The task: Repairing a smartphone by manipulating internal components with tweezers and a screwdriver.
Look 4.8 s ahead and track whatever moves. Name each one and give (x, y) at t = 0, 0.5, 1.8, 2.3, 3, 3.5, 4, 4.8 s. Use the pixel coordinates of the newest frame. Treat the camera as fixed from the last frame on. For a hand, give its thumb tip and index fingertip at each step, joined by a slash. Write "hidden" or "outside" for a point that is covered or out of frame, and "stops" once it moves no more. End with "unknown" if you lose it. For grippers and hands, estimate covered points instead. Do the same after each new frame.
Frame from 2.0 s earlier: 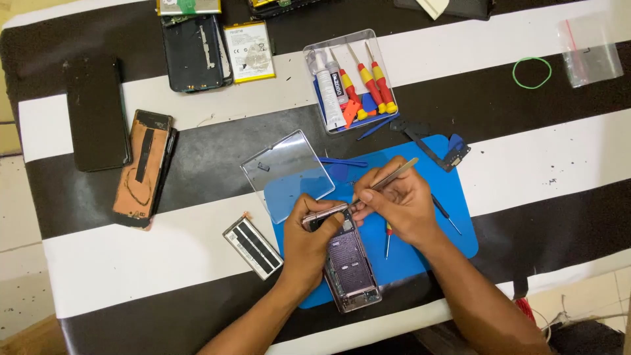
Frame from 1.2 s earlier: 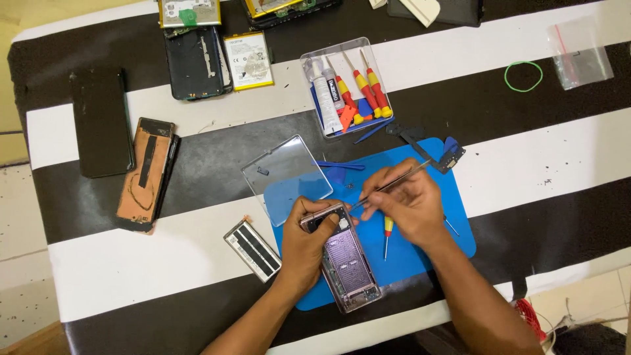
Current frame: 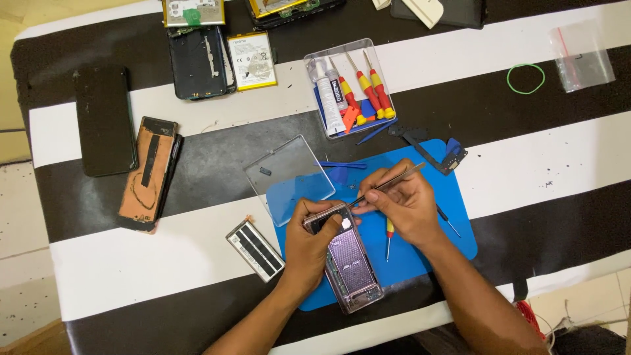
metal tweezers: (388, 183) (386, 190) (394, 192) (390, 209) (389, 207) (389, 204) stops
left hand: (347, 214)/(334, 212) (339, 223)/(333, 211) (341, 221)/(332, 210) (334, 218)/(324, 212) stops
right hand: (368, 191)/(380, 185) (365, 200)/(375, 192) (370, 201)/(384, 194) (362, 210)/(381, 210) (363, 211)/(378, 208) (365, 209)/(380, 205) (365, 211)/(379, 205) (360, 211)/(374, 205)

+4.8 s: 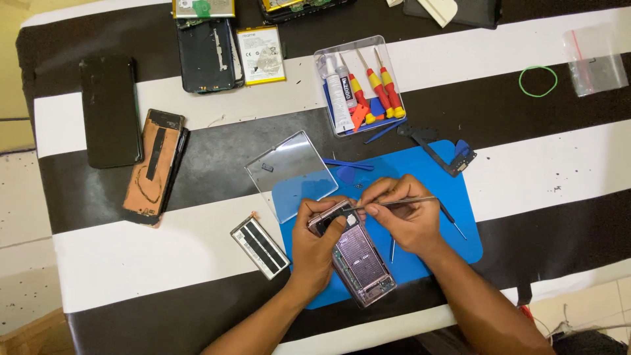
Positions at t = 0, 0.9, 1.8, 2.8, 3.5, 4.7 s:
left hand: (344, 217)/(333, 211) (345, 217)/(334, 211) (347, 225)/(339, 202) (341, 224)/(346, 207) stops

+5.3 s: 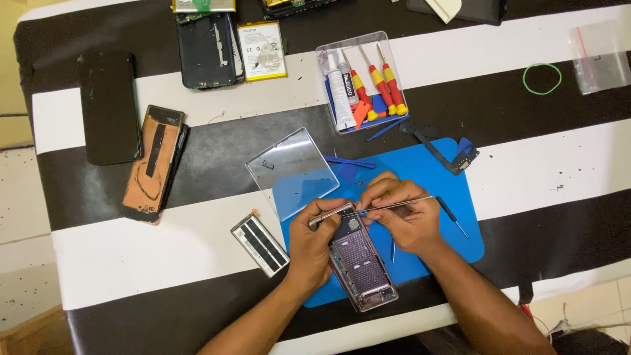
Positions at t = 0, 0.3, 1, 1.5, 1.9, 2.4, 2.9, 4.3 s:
opened pink smartphone: (356, 257) (356, 258) (356, 257) (356, 256) (355, 257) (357, 259) (359, 259) (371, 274)
metal tweezers: (392, 205) (392, 206) (392, 206) (396, 194) (400, 192) (404, 184) (404, 183) (379, 197)
left hand: (339, 214)/(345, 201) (339, 214)/(343, 201) (340, 215)/(345, 201) (337, 214)/(346, 206) (341, 216)/(351, 206) (359, 222)/(354, 206) (345, 207)/(353, 211) (375, 242)/(370, 229)
right hand: (367, 210)/(377, 208) (368, 209)/(379, 207) (366, 208)/(376, 209) (370, 200)/(383, 201) (376, 196)/(389, 196) (387, 186)/(397, 184) (386, 185)/(396, 183) (359, 199)/(355, 198)

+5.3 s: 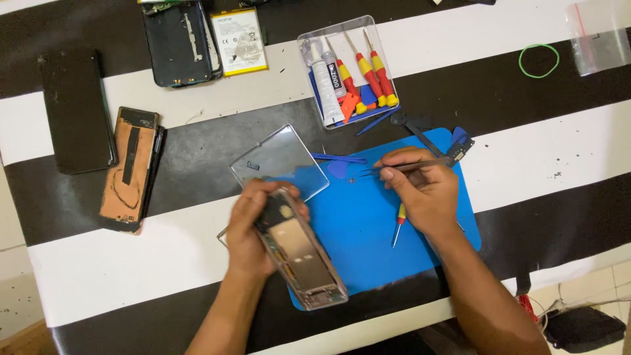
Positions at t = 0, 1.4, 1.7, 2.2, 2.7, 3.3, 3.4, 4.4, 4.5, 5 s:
opened pink smartphone: (298, 250) (353, 290) (352, 290) (351, 288) (337, 271) (334, 271) (332, 270) (341, 254) stops
metal tweezers: (406, 166) (328, 171) (343, 167) (342, 164) (358, 165) (361, 167) (362, 170) (353, 168) stops
clear plastic lid: (280, 170) (281, 182) stops
left hand: (259, 194)/(276, 188) (368, 240)/(372, 242) (368, 242)/(374, 243) (344, 225)/(365, 237) (309, 214)/(351, 210) (304, 211)/(333, 214) (293, 210)/(321, 218) (309, 210)/(307, 180) (309, 213)/(300, 180) (311, 213)/(298, 177)
right hand: (382, 168)/(387, 161) (342, 185)/(318, 190) (327, 188)/(324, 173) (320, 181)/(323, 167) (335, 173)/(335, 166) (338, 176)/(336, 170) (339, 183)/(336, 175) (349, 215)/(331, 157) (348, 216)/(330, 156) (345, 221)/(328, 156)

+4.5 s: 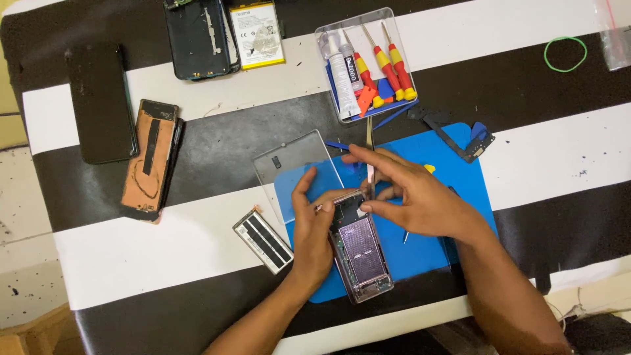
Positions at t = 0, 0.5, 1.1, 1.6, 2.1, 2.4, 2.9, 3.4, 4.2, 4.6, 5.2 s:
opened pink smartphone: (358, 247) (357, 247) (364, 241) (350, 261) (329, 263) (326, 262) (328, 260) (329, 262) (333, 267) (348, 277) (380, 267)
metal tweezers: (370, 160) (367, 157) (385, 148) (395, 163) (409, 143) (409, 140) (410, 142) (403, 151) (430, 168) (428, 141) (408, 145)
left hand: (326, 204)/(317, 171) (329, 204)/(315, 169) (355, 217)/(342, 177) (360, 261)/(342, 201) (313, 246)/(361, 212) (308, 243)/(357, 208) (310, 240)/(362, 202) (309, 247)/(367, 199) (322, 257)/(377, 208) (355, 264)/(378, 209) (385, 257)/(377, 229)
right hand: (365, 208)/(349, 148) (361, 213)/(346, 147) (366, 206)/(372, 126) (370, 227)/(375, 152) (387, 178)/(388, 131) (379, 194)/(392, 129) (373, 190)/(398, 122) (389, 162)/(388, 142) (399, 158)/(391, 149) (410, 147)/(408, 157) (392, 157)/(392, 157)

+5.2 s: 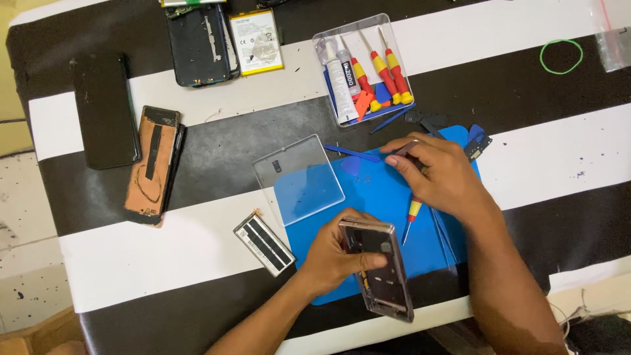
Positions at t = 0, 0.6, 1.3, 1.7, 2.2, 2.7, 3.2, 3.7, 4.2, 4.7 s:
opened pink smartphone: (378, 269) (372, 259) (380, 288) (382, 290) (380, 293) (381, 293) (378, 298) (379, 297) (375, 300) (374, 303)
metal tweezers: (405, 148) (413, 148) (335, 211) (367, 182) (426, 156) (387, 173) (336, 199) (329, 210) (269, 182) (214, 156)
clear plastic lid: (299, 179) (299, 179) (295, 180) (315, 159) (371, 121) (339, 138) (294, 174) (289, 180) (291, 186) (291, 186)
left hand: (382, 259)/(375, 231) (374, 247)/(372, 221) (395, 280)/(433, 250) (402, 284)/(434, 255) (407, 274)/(434, 270) (412, 276)/(431, 272) (411, 283)/(430, 283) (412, 282)/(429, 281) (409, 282)/(425, 284) (408, 284)/(424, 280)
right hand: (389, 160)/(389, 160) (393, 158)/(387, 147) (337, 205)/(329, 206) (377, 172)/(357, 179) (421, 139)/(416, 146) (401, 159)/(383, 166) (345, 186)/(333, 187) (333, 206)/(325, 202) (230, 143)/(237, 146) (231, 139)/(226, 140)

